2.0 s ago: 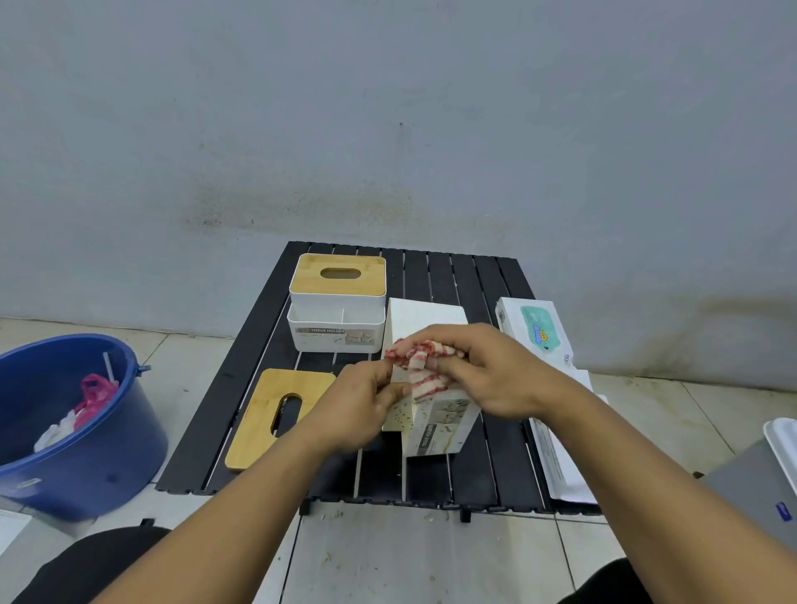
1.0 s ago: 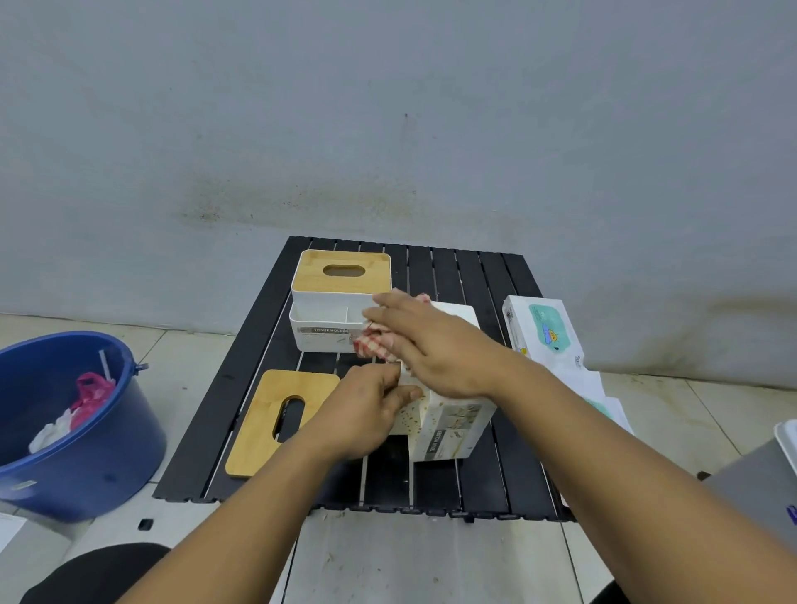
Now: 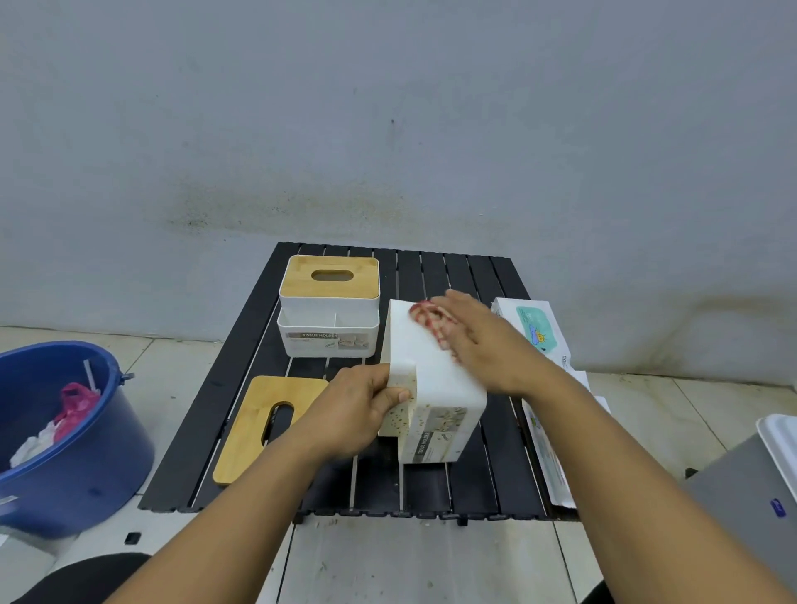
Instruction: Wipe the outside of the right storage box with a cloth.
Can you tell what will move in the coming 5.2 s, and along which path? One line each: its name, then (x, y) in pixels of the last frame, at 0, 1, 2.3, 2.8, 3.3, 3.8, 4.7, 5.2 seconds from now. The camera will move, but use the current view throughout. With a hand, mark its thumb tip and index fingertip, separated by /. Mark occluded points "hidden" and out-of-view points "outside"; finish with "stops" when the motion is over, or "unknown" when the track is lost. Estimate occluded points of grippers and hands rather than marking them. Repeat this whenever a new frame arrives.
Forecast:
white lidless storage box: (432, 384) (422, 386) (418, 392) (431, 389) (425, 387) (419, 401) (410, 381) (412, 377)
red and white checkered cloth: (432, 321) (440, 306) (392, 316) (480, 340) (505, 360) (459, 334) (446, 356) (443, 377)
left hand: (403, 389)/(413, 391) (379, 355)/(396, 353) (380, 354)/(391, 342) (388, 363)/(403, 358) (394, 336)/(372, 292) (414, 365)/(384, 327) (402, 355)/(377, 313) (401, 356)/(380, 313)
right hand: (446, 321)/(431, 296) (453, 291)/(439, 276) (400, 309)/(384, 289) (479, 312)/(466, 321) (520, 318)/(504, 323) (452, 347)/(459, 301) (452, 436)/(445, 379) (406, 436)/(432, 356)

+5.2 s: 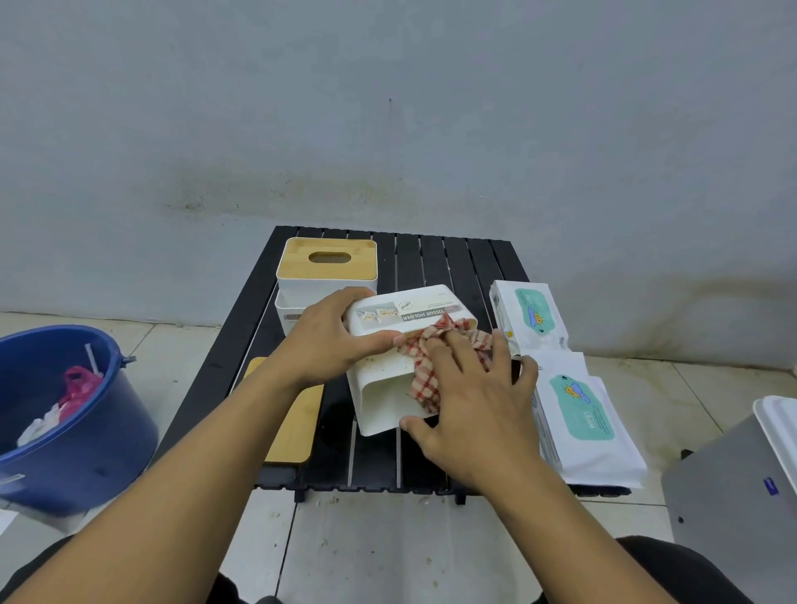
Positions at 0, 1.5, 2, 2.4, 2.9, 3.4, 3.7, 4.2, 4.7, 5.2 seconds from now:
red and white checkered cloth: (440, 356) (448, 366) (456, 364) (367, 399) (368, 383) (457, 376) (380, 402) (408, 398) (397, 365) (378, 367)
left hand: (398, 335)/(377, 293) (404, 336)/(386, 294) (403, 331)/(386, 293) (401, 326)/(390, 295) stops
right hand: (402, 413)/(429, 335) (469, 421)/(462, 350) (473, 394)/(459, 339) (381, 442)/(371, 345) (376, 407)/(366, 319) (477, 414)/(465, 329) (395, 447)/(380, 352) (416, 423)/(381, 371) (429, 365)/(431, 347) (353, 417)/(379, 358)

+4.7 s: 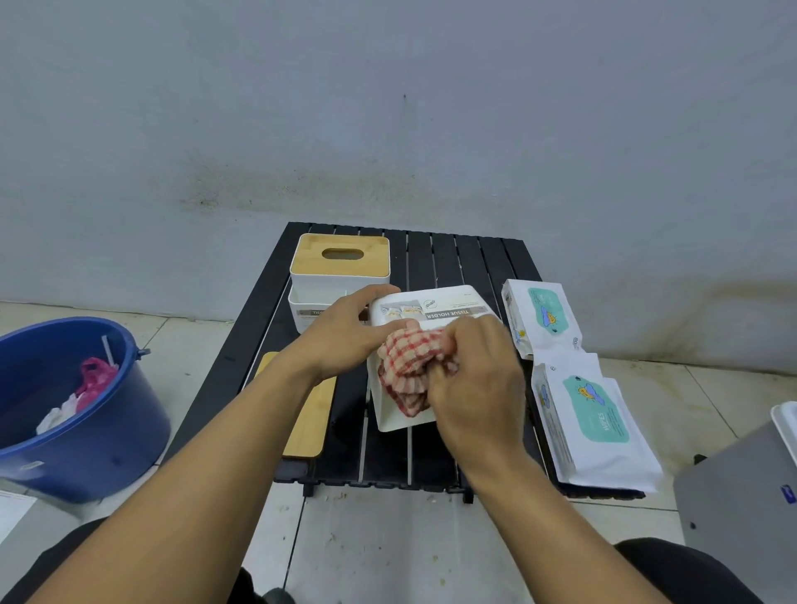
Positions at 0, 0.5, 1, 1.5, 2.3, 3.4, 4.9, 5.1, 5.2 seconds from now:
red and white checkered cloth: (411, 362) (391, 364) (391, 360) (474, 342) (449, 338) (382, 368) (387, 298) (415, 377) (433, 368)
left hand: (412, 321)/(404, 289) (416, 321)/(407, 292) (415, 324)/(407, 294) (412, 321)/(402, 285) (411, 322)/(399, 283) (407, 318)/(399, 282) (383, 317)/(393, 287) (389, 318)/(392, 280) (397, 318)/(393, 282)
right hand: (443, 362)/(446, 344) (366, 413)/(392, 354) (394, 385)/(391, 337) (511, 372)/(490, 332) (472, 369)/(444, 339) (390, 391)/(378, 317) (355, 300)/(369, 282) (376, 286)/(382, 273) (397, 304)/(402, 275)

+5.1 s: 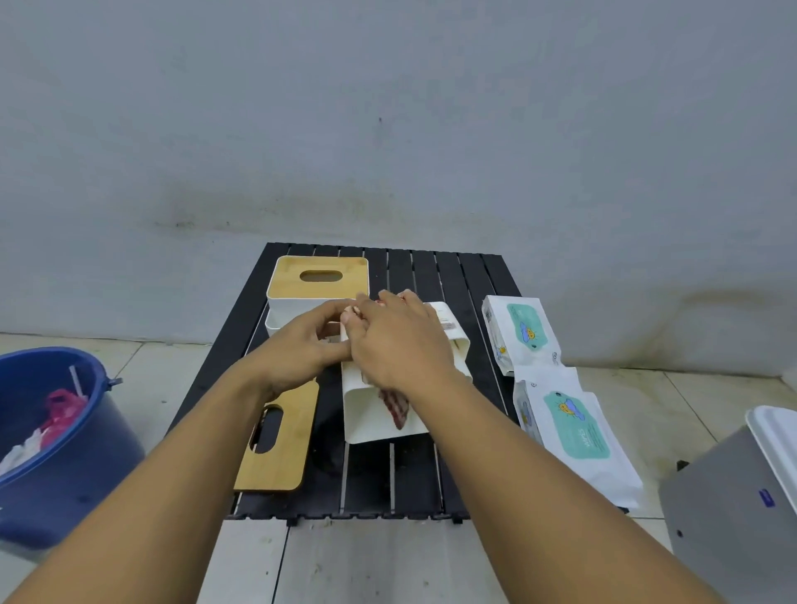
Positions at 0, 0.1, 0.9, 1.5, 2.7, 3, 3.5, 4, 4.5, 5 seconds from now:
white lidless storage box: (405, 370) (397, 374) (405, 364) (408, 356) (395, 377) (392, 379) (387, 375) (386, 381) (394, 383) (394, 373)
red and white checkered cloth: (395, 401) (414, 391) (526, 358) (517, 351) (385, 299) (366, 331) (402, 377) (345, 344) (358, 317) (448, 389)
left hand: (367, 343)/(369, 303) (374, 343)/(370, 306) (461, 409)/(445, 432) (461, 364)/(460, 389) (353, 335)/(376, 321) (335, 315)/(375, 320) (328, 306)/(380, 321) (332, 307)/(379, 319) (352, 333)/(383, 324) (351, 333)/(379, 329)
right hand: (353, 310)/(359, 296) (375, 327)/(380, 298) (550, 311)/(528, 326) (538, 306)/(514, 318) (388, 301)/(385, 276) (369, 336)/(350, 305) (394, 343)/(366, 325) (349, 341)/(336, 300) (365, 318)/(353, 283) (442, 327)/(428, 334)

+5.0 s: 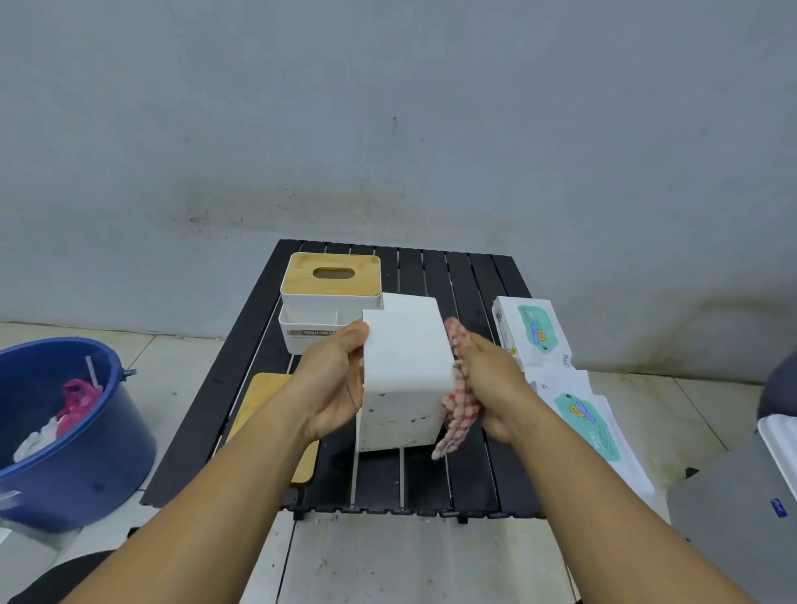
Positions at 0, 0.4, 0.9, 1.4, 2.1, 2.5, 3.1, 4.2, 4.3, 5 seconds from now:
white lidless storage box: (406, 371) (411, 373) (422, 385) (410, 383) (409, 382) (402, 356) (410, 344) (435, 414) (426, 396) (390, 385)
red and white checkered cloth: (460, 389) (504, 356) (425, 310) (383, 374) (440, 327) (422, 342) (490, 346) (455, 334) (482, 373) (407, 337)
left hand: (365, 330)/(392, 327) (381, 343)/(403, 344) (385, 318)/(416, 322) (342, 297)/(396, 324) (380, 352)/(408, 351) (376, 351)/(404, 342) (373, 342)/(390, 330) (406, 364)/(432, 369) (389, 358)/(414, 360) (381, 327)/(354, 314)
right hand: (455, 326)/(440, 333) (531, 318)/(497, 320) (435, 306)/(432, 275) (383, 381)/(345, 348) (465, 321)/(452, 271) (434, 362)/(446, 310) (505, 354)/(516, 333) (464, 329)/(443, 322) (485, 336)/(466, 323) (417, 345)/(415, 314)

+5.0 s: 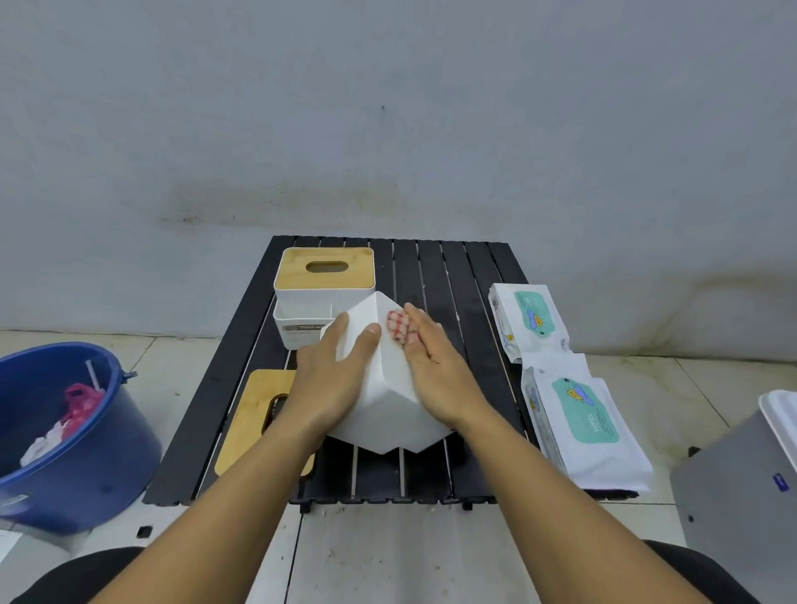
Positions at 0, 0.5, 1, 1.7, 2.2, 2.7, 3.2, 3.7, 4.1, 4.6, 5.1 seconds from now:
white lidless storage box: (386, 376) (383, 380) (382, 378) (384, 376) (386, 375) (385, 379) (397, 377) (388, 376) (400, 377) (387, 361) (381, 343)
red and white checkered cloth: (401, 328) (366, 317) (384, 337) (443, 409) (459, 406) (388, 348) (356, 319) (444, 420) (377, 335) (425, 336) (396, 342)
left hand: (373, 318)/(347, 307) (367, 321)/(365, 309) (362, 320)/(351, 311) (358, 325)/(351, 318) (360, 322)/(353, 319) (358, 324)/(360, 321) (365, 343)/(367, 346) (357, 327)/(353, 324) (379, 335)/(364, 316) (350, 354)/(369, 343) (373, 348)/(395, 325)
right hand: (411, 334)/(408, 304) (380, 322)/(373, 289) (387, 347)/(390, 311) (434, 367)/(436, 373) (442, 360)/(444, 370) (388, 321)/(380, 301) (363, 341)/(358, 301) (458, 362)/(434, 378) (366, 356)/(383, 312) (393, 367)/(430, 317) (394, 414)/(401, 323)

